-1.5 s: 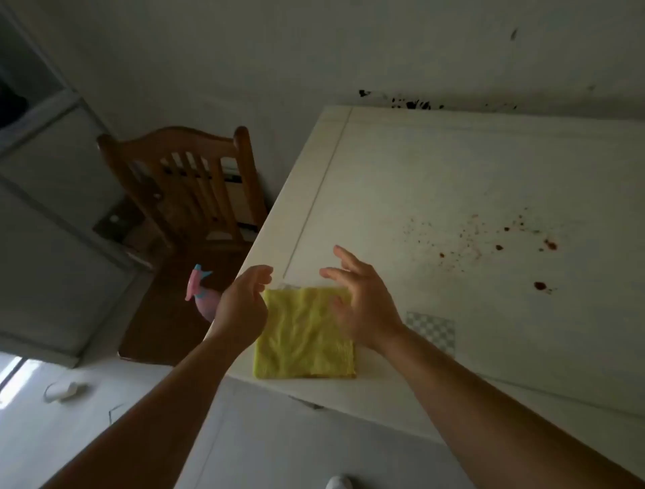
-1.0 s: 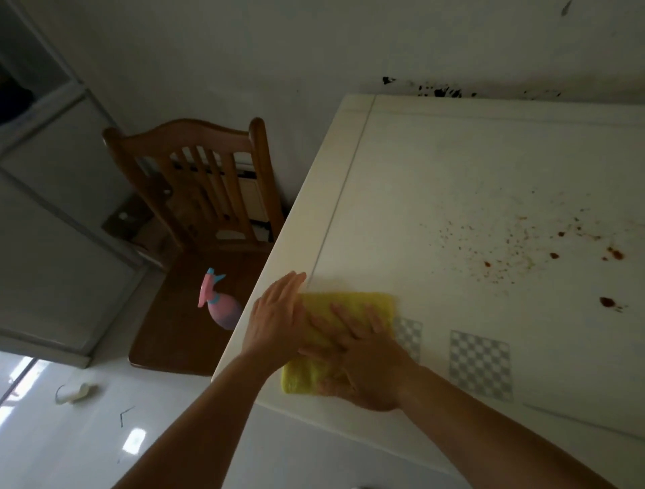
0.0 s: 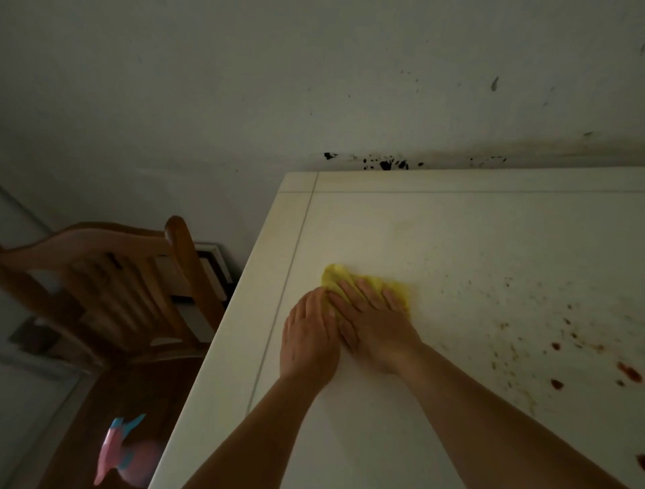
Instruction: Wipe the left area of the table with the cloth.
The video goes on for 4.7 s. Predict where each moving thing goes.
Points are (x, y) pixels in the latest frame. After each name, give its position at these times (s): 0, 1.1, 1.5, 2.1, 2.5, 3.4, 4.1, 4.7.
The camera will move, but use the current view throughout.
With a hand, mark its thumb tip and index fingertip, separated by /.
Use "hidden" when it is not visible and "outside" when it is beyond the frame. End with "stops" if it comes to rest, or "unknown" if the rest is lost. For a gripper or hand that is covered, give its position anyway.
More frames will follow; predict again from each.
yellow cleaning cloth: (365, 299) (440, 201) (496, 217) (434, 343) outside (561, 429) (519, 209) (608, 189)
left hand: (329, 309)/(327, 287) (370, 249)/(359, 237) (363, 252)/(360, 243) (375, 288)/(376, 275) (393, 365)/(398, 344) (450, 334)/(448, 304) (487, 239)/(480, 214) (486, 237)/(479, 216)
right hand: (340, 319)/(328, 284) (413, 201)/(418, 184) (471, 218)/(472, 198) (422, 362)/(390, 338) outside (548, 452)/(504, 422) (498, 214)/(492, 196) (596, 187)/(590, 177)

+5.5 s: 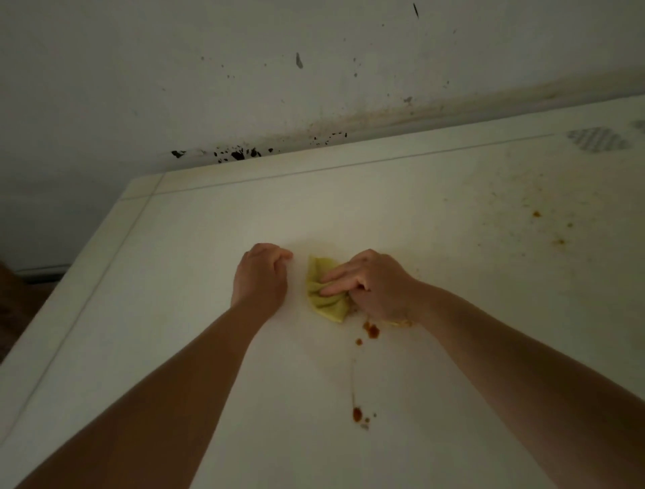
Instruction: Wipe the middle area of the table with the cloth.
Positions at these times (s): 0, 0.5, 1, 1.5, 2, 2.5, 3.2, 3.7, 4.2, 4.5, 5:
yellow cleaning cloth: (348, 290) outside outside (449, 365) (436, 187) (507, 144) (510, 192) (553, 368) outside outside outside
left hand: (278, 262)/(290, 258) (269, 405)/(287, 383) (349, 426)/(365, 403) (355, 327)/(354, 285) (387, 205)/(382, 184) (406, 196)/(397, 196) (402, 206)/(397, 203) (433, 304)/(435, 286) (514, 435)/(499, 387) (514, 433)/(504, 393) (542, 433)/(516, 390)
right hand: (348, 286)/(316, 287) outside outside (447, 365)/(404, 352) (433, 195)/(411, 181) (500, 150)/(492, 132) (512, 202)/(480, 185) (564, 372)/(507, 355) outside outside outside/(635, 352)

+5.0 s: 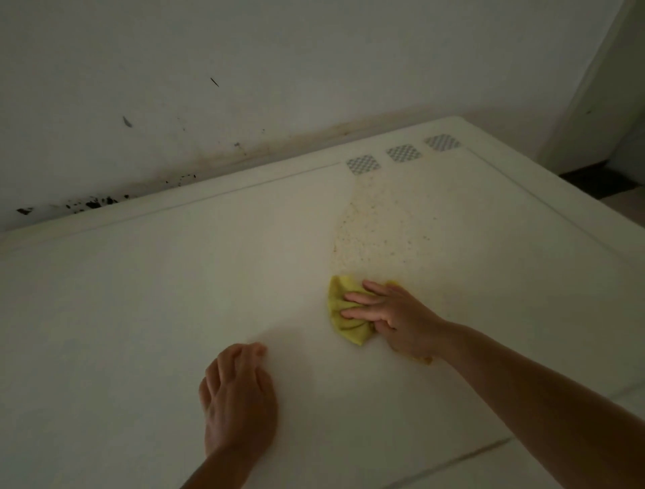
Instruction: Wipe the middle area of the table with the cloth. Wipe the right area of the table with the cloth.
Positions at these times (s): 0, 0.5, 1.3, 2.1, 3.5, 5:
yellow cleaning cloth: (367, 311) (358, 199) (347, 156) (311, 156) (410, 177) outside
left hand: (261, 374)/(265, 351) (315, 242)/(309, 235) (317, 232)/(308, 227) (305, 188)/(301, 182) (320, 213)/(320, 210) (402, 300)/(402, 291)
right hand: (373, 315)/(339, 308) (350, 219)/(329, 210) (329, 175)/(320, 164) (293, 176)/(286, 164) (394, 196)/(376, 186) (623, 386)/(587, 382)

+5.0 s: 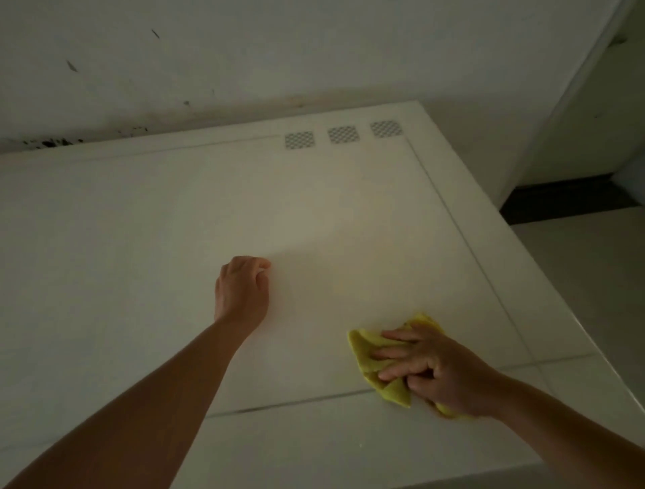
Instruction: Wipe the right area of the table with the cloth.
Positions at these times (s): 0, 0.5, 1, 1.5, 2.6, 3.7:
yellow cleaning cloth: (403, 363) (371, 205) (363, 117) (410, 112) (474, 295) (534, 366)
left hand: (257, 274)/(267, 266) (299, 199)/(300, 189) (319, 148)/(320, 146) (323, 148)/(322, 147) (338, 264)/(341, 254) (355, 179)/(356, 205)
right hand: (403, 378)/(372, 370) (362, 229)/(339, 223) (354, 130)/(341, 126) (399, 123)/(392, 112) (447, 311)/(419, 283) (451, 206)/(450, 224)

